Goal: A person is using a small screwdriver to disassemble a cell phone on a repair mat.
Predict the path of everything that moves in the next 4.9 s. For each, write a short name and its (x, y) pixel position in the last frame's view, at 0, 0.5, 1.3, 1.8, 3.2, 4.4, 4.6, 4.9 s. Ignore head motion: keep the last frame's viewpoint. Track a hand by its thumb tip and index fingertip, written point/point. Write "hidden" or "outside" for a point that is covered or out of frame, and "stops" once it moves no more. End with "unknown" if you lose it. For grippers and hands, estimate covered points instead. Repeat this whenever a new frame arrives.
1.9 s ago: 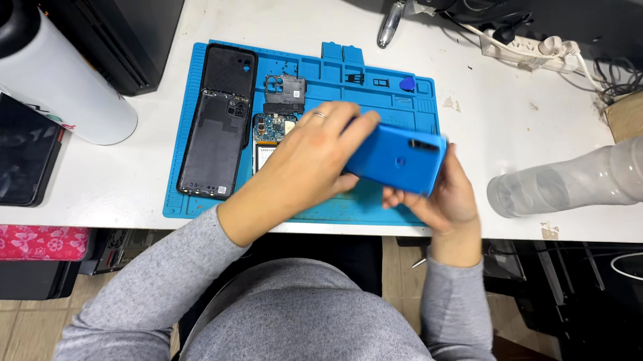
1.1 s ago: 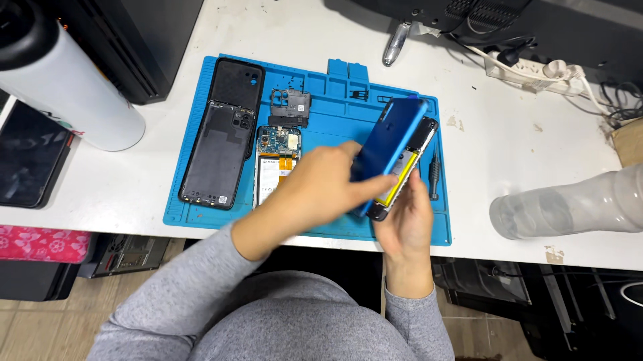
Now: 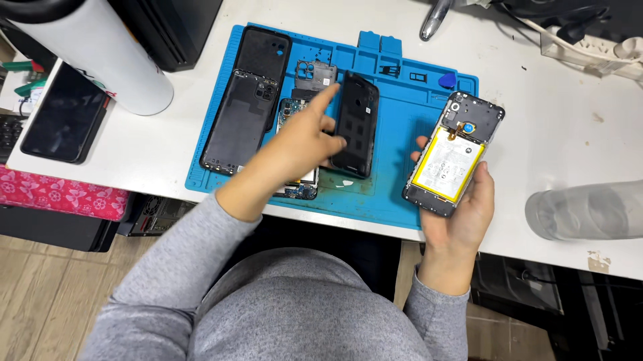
phone with yellow-edged battery: (453, 153) (456, 156) (452, 152) (428, 152) (386, 197) stops
small screwdriver: (466, 154) (466, 154) (466, 154) (466, 154) (466, 154) (469, 143) (469, 152) (527, 128)
left hand: (340, 148)/(335, 89) (339, 176)/(351, 171) (413, 195)/(418, 152) (423, 223)/(409, 134) (349, 215)/(386, 166) (331, 212)/(344, 211) (334, 219)/(352, 210) (356, 223)/(377, 204)
right hand: (482, 162)/(462, 132) (482, 163)/(461, 135) (473, 164)/(445, 135) (441, 161)/(433, 135) (429, 222)/(439, 213) (468, 165)/(455, 153) (472, 154)/(464, 147) (524, 131)/(536, 133)

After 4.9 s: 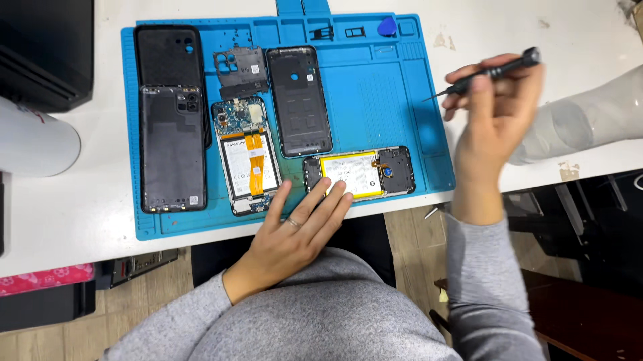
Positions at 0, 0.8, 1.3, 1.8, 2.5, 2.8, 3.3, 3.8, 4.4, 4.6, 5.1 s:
small screwdriver: (484, 76) (438, 97) (411, 101) (418, 110) (409, 115) (405, 118) (405, 118) (426, 103) (443, 114) (432, 117) (423, 117)
left hand: (335, 221)/(350, 194) (332, 217)/(348, 194) (329, 219)/(347, 194) (324, 223)/(346, 198) (325, 221)/(345, 199) (325, 224)/(344, 200) (325, 224)/(344, 200) (324, 222)/(345, 198) (321, 218)/(345, 194) (336, 215)/(345, 192) (335, 215)/(344, 190)
right hand: (479, 72)/(492, 71) (439, 97)/(438, 95) (419, 97)/(417, 99) (417, 110)/(422, 98) (411, 110)/(404, 107) (404, 113)/(398, 109) (398, 120)/(399, 106) (426, 108)/(435, 91) (463, 114)/(449, 111) (447, 122)/(440, 120) (435, 126)/(430, 124)

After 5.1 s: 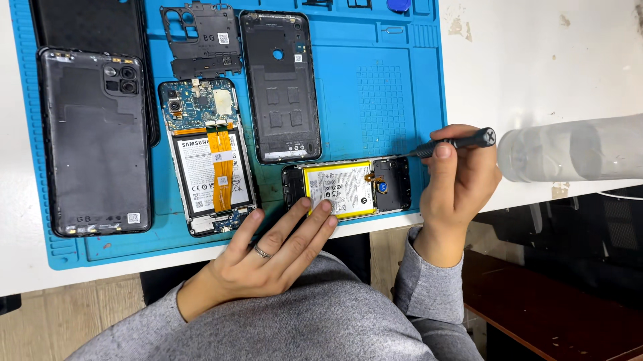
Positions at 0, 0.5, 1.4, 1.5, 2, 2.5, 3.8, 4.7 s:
left hand: (322, 246)/(335, 215) (321, 245)/(334, 216) (322, 245)/(333, 217) (321, 246)/(332, 217) (319, 248)/(332, 217) (317, 249)/(331, 220) (314, 253)/(332, 220) (288, 243)/(305, 217)
right hand: (450, 145)/(440, 137) (448, 146)/(440, 138) (430, 143)/(449, 137) (430, 145)/(450, 147) (425, 135)/(456, 140) (426, 141)/(451, 143) (433, 139)/(448, 142) (432, 139)/(442, 136)

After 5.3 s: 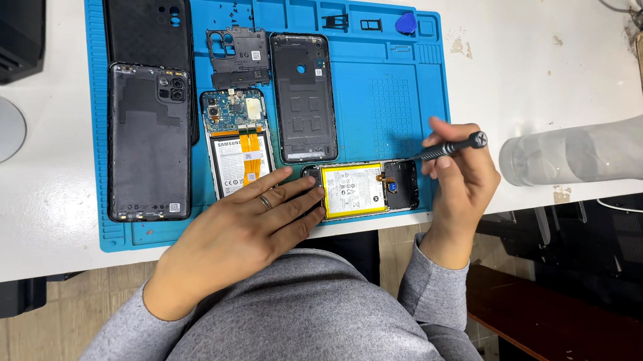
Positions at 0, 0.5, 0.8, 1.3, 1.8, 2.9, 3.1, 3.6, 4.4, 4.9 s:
small screwdriver: (447, 149) (447, 151) (450, 150) (448, 147) (447, 148) (452, 154) (452, 152) (457, 158) (433, 211) (419, 211)
right hand: (445, 153)/(435, 125) (440, 147)/(432, 131) (455, 156)/(453, 143) (453, 147)/(469, 140) (452, 148)/(467, 136) (441, 148)/(465, 146) (457, 152)/(447, 145) (459, 157)/(457, 146) (430, 209)/(436, 205) (414, 213)/(420, 203)

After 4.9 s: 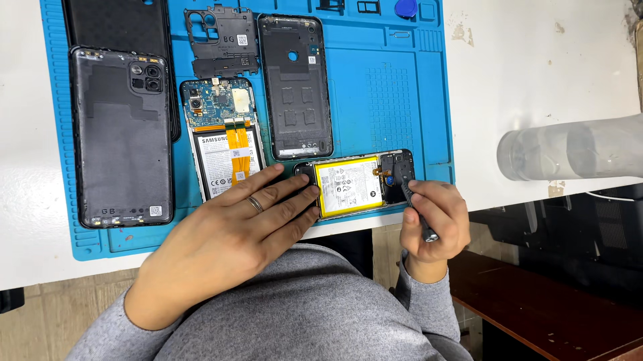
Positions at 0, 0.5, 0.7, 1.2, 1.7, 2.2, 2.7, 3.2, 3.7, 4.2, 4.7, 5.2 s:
small screwdriver: (417, 211) (398, 214) (404, 217) (406, 212) (410, 211) (408, 210) (408, 211) (412, 214) (411, 210) (422, 209) (432, 174) (461, 187)
right hand: (412, 212)/(418, 202) (394, 214)/(397, 203) (402, 215)/(407, 207) (403, 211)/(408, 202) (408, 211)/(414, 202) (405, 211)/(410, 200) (406, 209)/(409, 200) (409, 213)/(415, 201) (409, 209)/(414, 199) (423, 212)/(428, 201) (437, 172)/(431, 159) (472, 189)/(477, 177)

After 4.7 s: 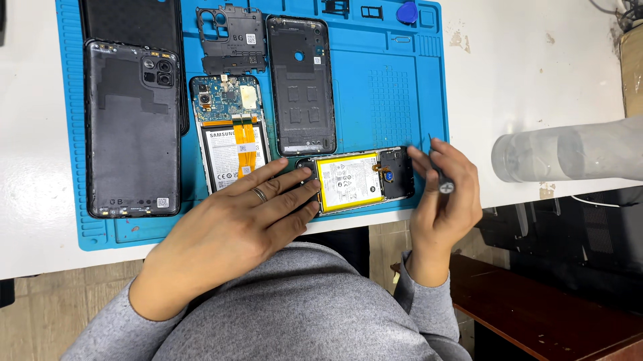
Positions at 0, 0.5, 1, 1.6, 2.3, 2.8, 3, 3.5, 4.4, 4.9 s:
small screwdriver: (439, 166) (465, 179) (449, 142) (429, 143) (403, 146) (403, 146) (403, 146) (403, 146) (418, 155) (480, 140)
left hand: (305, 226)/(316, 204) (298, 222)/(313, 203) (296, 220)/(311, 203) (295, 222)/(310, 204) (289, 222)/(310, 207) (294, 223)/(311, 205) (295, 223)/(312, 207) stops
right hand: (439, 170)/(433, 157) (472, 186)/(476, 175) (455, 137)/(461, 140) (431, 147)/(438, 158) (399, 160)/(398, 157) (400, 153)/(403, 161) (404, 155)/(406, 161) (379, 34)/(381, 32) (422, 168)/(426, 150) (465, 145)/(475, 133)

